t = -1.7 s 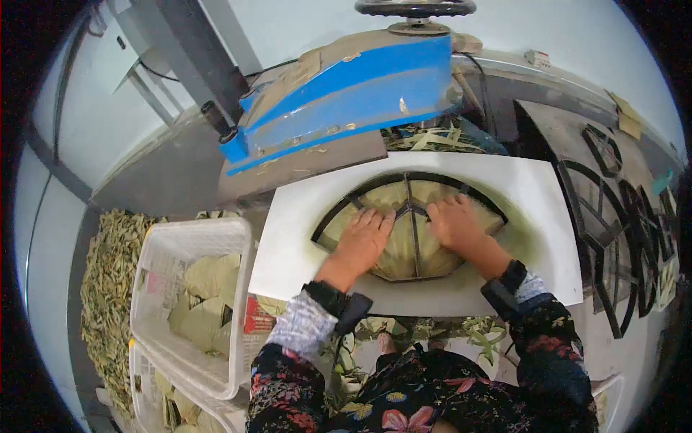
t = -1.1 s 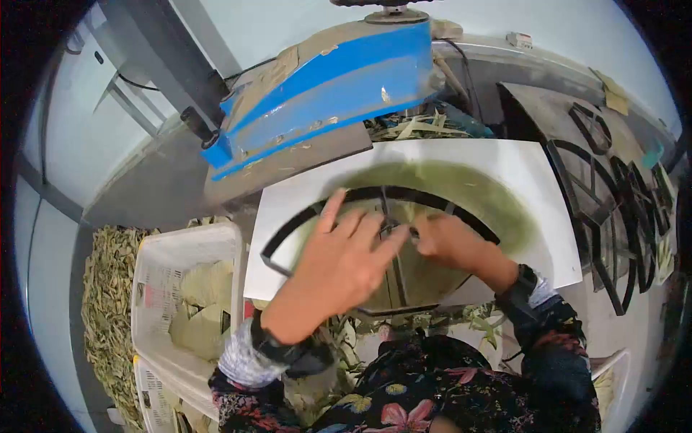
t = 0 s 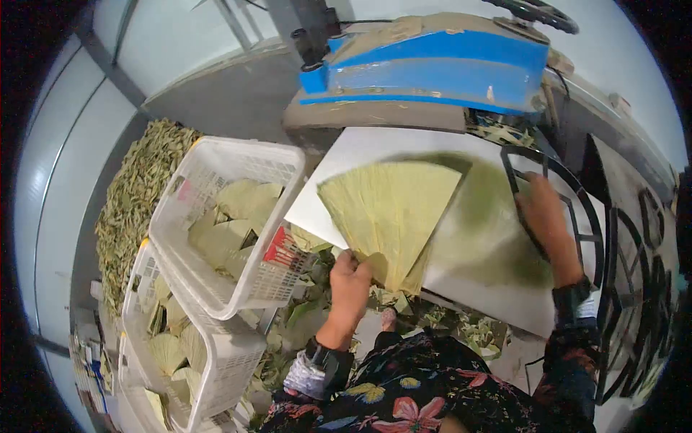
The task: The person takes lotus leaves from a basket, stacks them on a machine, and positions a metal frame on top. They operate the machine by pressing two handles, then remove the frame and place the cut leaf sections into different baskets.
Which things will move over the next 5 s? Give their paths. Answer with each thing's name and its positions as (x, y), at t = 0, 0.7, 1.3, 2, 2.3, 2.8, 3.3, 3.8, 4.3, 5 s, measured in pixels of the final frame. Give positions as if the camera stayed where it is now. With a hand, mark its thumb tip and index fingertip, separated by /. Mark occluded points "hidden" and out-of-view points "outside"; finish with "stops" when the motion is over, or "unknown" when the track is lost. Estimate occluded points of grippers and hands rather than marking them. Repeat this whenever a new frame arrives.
stack of fan-shaped cut lotus leaves: (389, 216) (388, 257) (127, 398) hidden hidden hidden hidden hidden hidden hidden
left hand: (368, 262)/(367, 248) (374, 303)/(373, 289) (142, 400)/(144, 398) (159, 397)/(160, 393) (306, 384)/(309, 369) outside outside outside outside outside
right hand: (522, 197)/(527, 177) (410, 234)/(412, 212) (432, 238)/(436, 219) (384, 276)/(409, 246) (345, 394)/(344, 383) outside outside outside outside outside

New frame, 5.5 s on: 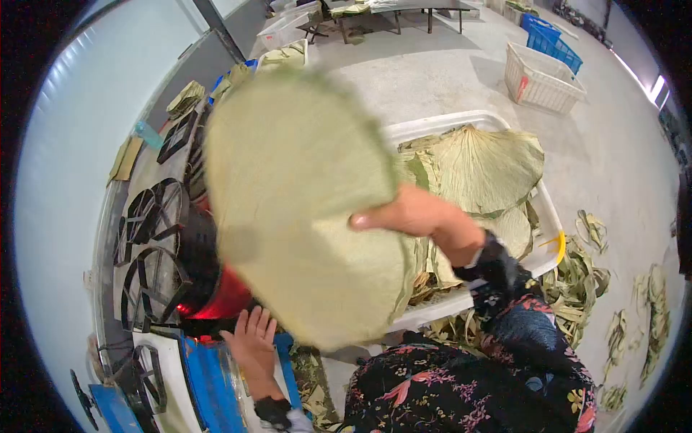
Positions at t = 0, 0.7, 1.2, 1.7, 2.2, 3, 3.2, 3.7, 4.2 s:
black fan-shaped metal cutting frame: (149, 377) hidden hidden hidden hidden (140, 368) (143, 370) (114, 376) outside
stack of folded lotus leaves: (308, 206) (190, 367) (164, 416) (167, 423) (183, 418) (206, 419) stops
left hand: (223, 324)/(247, 309) (204, 417)/(188, 409) outside outside outside outside outside stops
right hand: (353, 226)/(339, 196) (224, 324)/(211, 296) outside/(186, 427) outside outside (147, 371)/(141, 366) (151, 374)/(148, 370) (107, 373)/(104, 366) outside/(164, 432)

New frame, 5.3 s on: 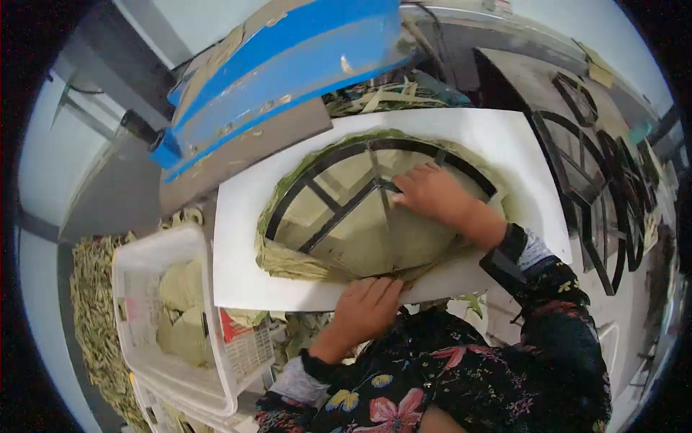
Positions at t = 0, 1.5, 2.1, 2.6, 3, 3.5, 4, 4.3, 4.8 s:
blue press swing arm with two handles: (281, 76) (298, 136) (372, 145) (388, 147) (391, 150) (346, 133) (290, 100) (261, 79) (261, 79)
left hand: (389, 296)/(392, 279) (108, 206)/(116, 187) (137, 211)/(155, 189) (182, 242)/(193, 211) (206, 244)/(211, 217) (125, 191)/(131, 179) (251, 232)/(204, 203) (376, 294)/(402, 273) (381, 284)/(393, 268)
right hand: (400, 199)/(402, 184) (336, 331)/(342, 246) (509, 220)/(485, 245) (529, 226)/(507, 244) (533, 229)/(508, 249) (384, 309)/(369, 233) (475, 166)/(493, 153) (465, 167)/(480, 156) (474, 169)/(479, 166)

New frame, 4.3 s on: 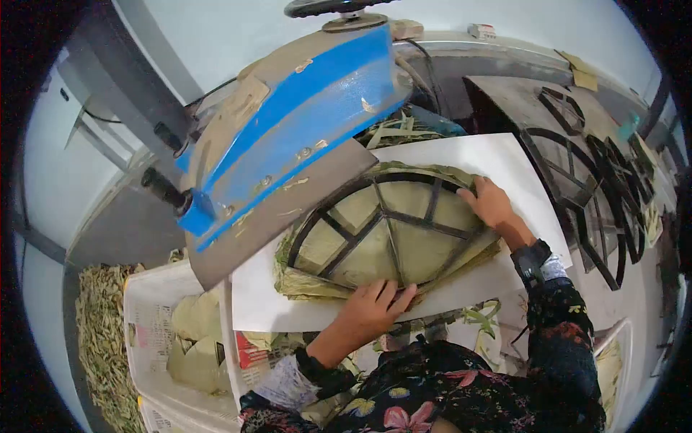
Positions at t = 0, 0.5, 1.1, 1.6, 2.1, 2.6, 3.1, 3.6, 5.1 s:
black fan-shaped metal cutting frame: (386, 229) (386, 229) (386, 229) (386, 229) (386, 229) (384, 257) (387, 247) (463, 176) hidden
stack of folded lotus leaves: (386, 235) (386, 235) (386, 235) (386, 235) (386, 235) (383, 267) (365, 284) (368, 276) outside
left hand: (389, 309)/(412, 287) (393, 299)/(403, 282) (365, 428)/(369, 416) (286, 268)/(289, 242) (333, 371)/(349, 341) (357, 270)/(374, 263) (417, 369)/(430, 336) (411, 315)/(416, 293) outside
right hand: (461, 190)/(475, 179) (468, 190)/(472, 187) (425, 283)/(415, 264) (416, 248)/(411, 211) (417, 242)/(411, 210) (416, 249)/(414, 240) (437, 240)/(436, 225) (500, 180)/(501, 172) (374, 268)/(364, 257)

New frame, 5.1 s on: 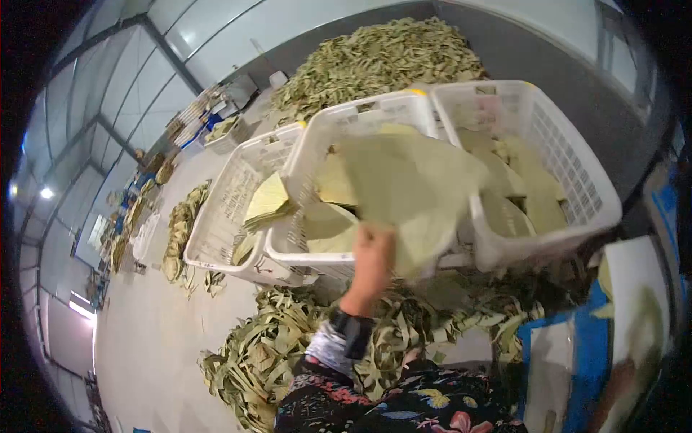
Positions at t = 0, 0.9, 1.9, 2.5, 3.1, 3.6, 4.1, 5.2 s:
stack of folded lotus leaves: (405, 195) (266, 196) (287, 171) (242, 186) (260, 215) (255, 165) hidden hidden
left hand: (391, 228)/(387, 218) (269, 207)/(279, 217) (265, 198)/(272, 192) (226, 201)/(234, 200) (251, 227)/(252, 235) (241, 181)/(243, 176) (387, 366)/(397, 365) outside
right hand: (618, 361)/(627, 352) (480, 333)/(481, 332) (331, 221)/(351, 218) (247, 238)/(256, 220) (261, 243)/(265, 234) (261, 254)/(262, 240) (384, 428)/(396, 427) outside

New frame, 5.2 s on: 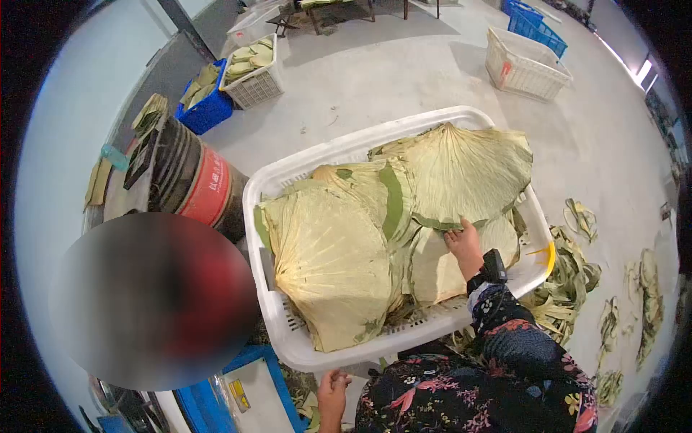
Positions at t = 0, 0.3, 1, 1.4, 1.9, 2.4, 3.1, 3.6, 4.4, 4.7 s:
stack of folded lotus leaves: (467, 175) (466, 170) (289, 235) (238, 379) hidden hidden outside outside outside outside
left hand: (340, 379)/(337, 370) (336, 360)/(333, 353) (224, 307)/(245, 281) (242, 425)/(223, 405) outside outside outside outside outside outside
right hand: (463, 217)/(455, 220) (458, 197)/(452, 199) (394, 180)/(375, 149) (259, 307)/(245, 273) outside outside outside outside outside outside

